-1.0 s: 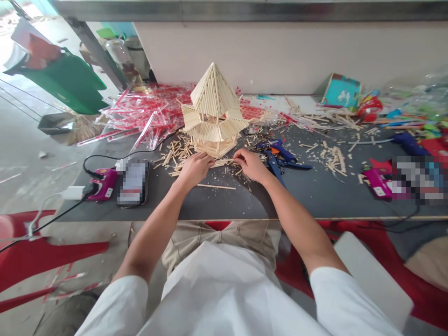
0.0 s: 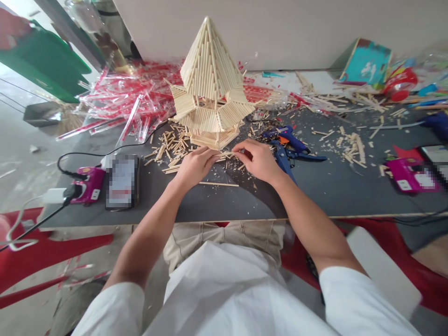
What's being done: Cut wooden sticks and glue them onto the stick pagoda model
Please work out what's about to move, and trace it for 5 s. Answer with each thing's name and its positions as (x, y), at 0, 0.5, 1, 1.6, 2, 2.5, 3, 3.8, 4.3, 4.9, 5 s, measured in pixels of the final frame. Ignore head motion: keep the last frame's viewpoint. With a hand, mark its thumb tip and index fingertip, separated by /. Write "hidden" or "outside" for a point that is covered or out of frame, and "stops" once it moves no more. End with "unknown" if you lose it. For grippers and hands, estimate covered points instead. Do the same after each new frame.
blue cutting pliers: (287, 159) (287, 159) (287, 159) (294, 173) (301, 177) (249, 183) (237, 184) (240, 184) (248, 184) (231, 185) (232, 185)
short wooden stick: (225, 153) (225, 154) (215, 152) (217, 153) (217, 152) (225, 158) (222, 161) (227, 160) (214, 151) (222, 165) (222, 165)
left hand: (218, 157)/(221, 155) (219, 158)/(220, 156) (214, 156)/(216, 156) (216, 156)/(216, 161) (215, 154)/(217, 158) (221, 159)/(222, 168) (224, 163)/(224, 170) (228, 163)/(228, 159) (218, 153)/(218, 157) (222, 166)/(219, 176) (222, 166)/(217, 177)
right hand: (236, 153)/(234, 155) (234, 155)/(233, 156) (276, 148)/(286, 137) (288, 181)/(307, 158) (301, 180)/(302, 173) (254, 185)/(252, 196) (242, 186)/(238, 185) (246, 185)/(241, 194) (255, 185)/(246, 195) (237, 191)/(234, 186) (237, 192)/(234, 185)

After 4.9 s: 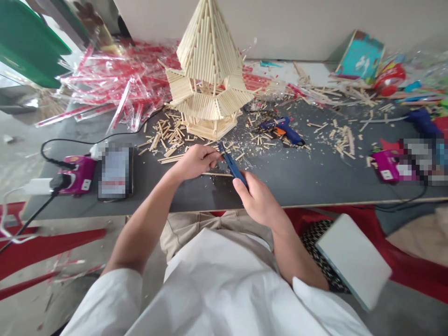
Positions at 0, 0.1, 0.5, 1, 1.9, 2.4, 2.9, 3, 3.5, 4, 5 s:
blue cutting pliers: (234, 169) (234, 169) (232, 169) (231, 170) (231, 170) (231, 170) (224, 185) (224, 188) (225, 181) (264, 164) (290, 162)
short wooden stick: (220, 154) (220, 154) (219, 154) (217, 154) (217, 154) (217, 154) (209, 175) (208, 178) (205, 182) hidden hidden
left hand: (220, 155)/(217, 166) (220, 155)/(215, 166) (219, 155)/(212, 167) (217, 156)/(210, 168) (217, 155)/(209, 167) (217, 155)/(210, 167) (209, 178)/(208, 183) (208, 183)/(209, 187) (200, 187)/(203, 190) (158, 133)/(153, 128) unknown
right hand: (236, 179)/(232, 175) (236, 180)/(232, 174) (234, 182)/(231, 173) (232, 180)/(231, 182) (232, 180)/(235, 189) (231, 179)/(237, 190) (230, 191)/(241, 207) (230, 192)/(242, 211) (237, 184)/(250, 204) (269, 176)/(273, 183) (286, 171)/(307, 170)

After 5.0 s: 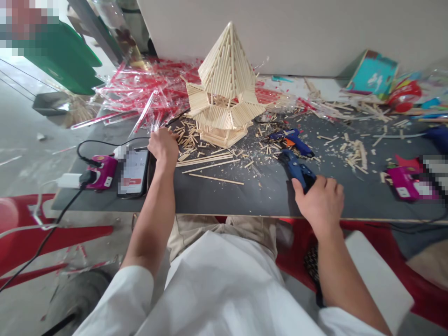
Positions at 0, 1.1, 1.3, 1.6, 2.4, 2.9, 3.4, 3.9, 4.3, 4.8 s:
right hand: (295, 182)/(316, 181) (236, 148)/(234, 147) (238, 146)/(237, 146) (234, 151)/(235, 149) (230, 156)/(233, 154) (229, 158)/(233, 157) (228, 160)/(233, 158) (227, 159)/(232, 157) (233, 151)/(233, 150) (234, 151)/(234, 151)

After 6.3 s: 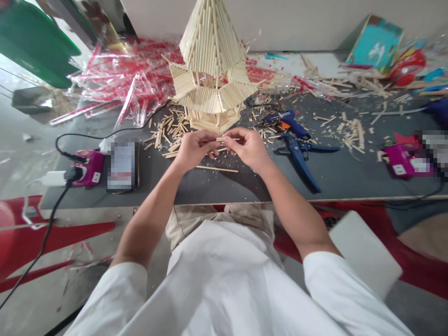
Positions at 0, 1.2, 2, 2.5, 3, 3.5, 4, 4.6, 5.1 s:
right hand: (222, 139)/(224, 140) (221, 142)/(222, 142) (220, 142)/(222, 142) (221, 141)/(223, 143) (220, 142)/(222, 143) (221, 142)/(223, 144) (220, 142)/(222, 144) (237, 139)/(236, 135) (286, 164)/(311, 140)

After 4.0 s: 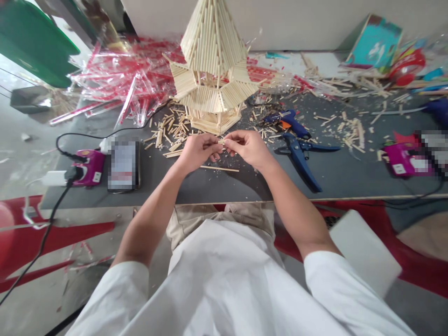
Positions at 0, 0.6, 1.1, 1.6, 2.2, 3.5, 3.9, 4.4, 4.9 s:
blue cutting pliers: (300, 155) (300, 155) (299, 154) (304, 161) (239, 153) (230, 154) (228, 151) (258, 146) (288, 152)
short wooden stick: (221, 141) (218, 139) (216, 139) (213, 135) (211, 132) (218, 137) (216, 137) (212, 132) (217, 150)
left hand: (226, 147)/(221, 147) (221, 140)/(218, 147) (220, 139)/(217, 145) (216, 134)/(214, 142) (212, 132)/(211, 140) (218, 138)/(217, 144) (217, 140)/(218, 144) (213, 135)/(213, 140) (218, 151)/(218, 154)
right hand: (222, 141)/(223, 144) (239, 138)/(237, 135) (287, 163)/(311, 140) (300, 168)/(313, 165) (241, 149)/(242, 171) (234, 154)/(234, 175) (229, 155)/(230, 176) (259, 156)/(260, 170) (281, 160)/(303, 155)

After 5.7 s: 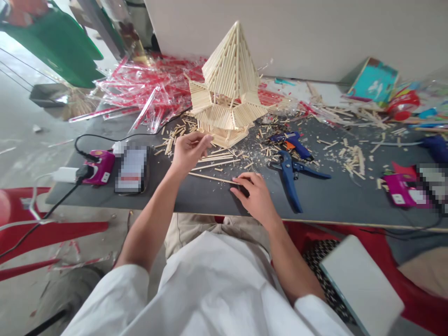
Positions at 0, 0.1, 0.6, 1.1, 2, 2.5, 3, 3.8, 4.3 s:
short wooden stick: (211, 137) (209, 135) (224, 151) (225, 149) (227, 154) stops
long wooden stick: (213, 178) (213, 177) (234, 174) (233, 155) (229, 158) (230, 159) (234, 153) stops
left hand: (213, 137)/(213, 143) (210, 133)/(210, 140) (223, 151)/(223, 156) (225, 152)/(224, 155) (227, 156)/(229, 156) stops
right hand: (237, 187)/(234, 182) (236, 185)/(233, 183) (254, 177)/(257, 175) (252, 153)/(245, 147) (232, 156)/(229, 156) (231, 157)/(226, 155) (232, 154)/(230, 154) stops

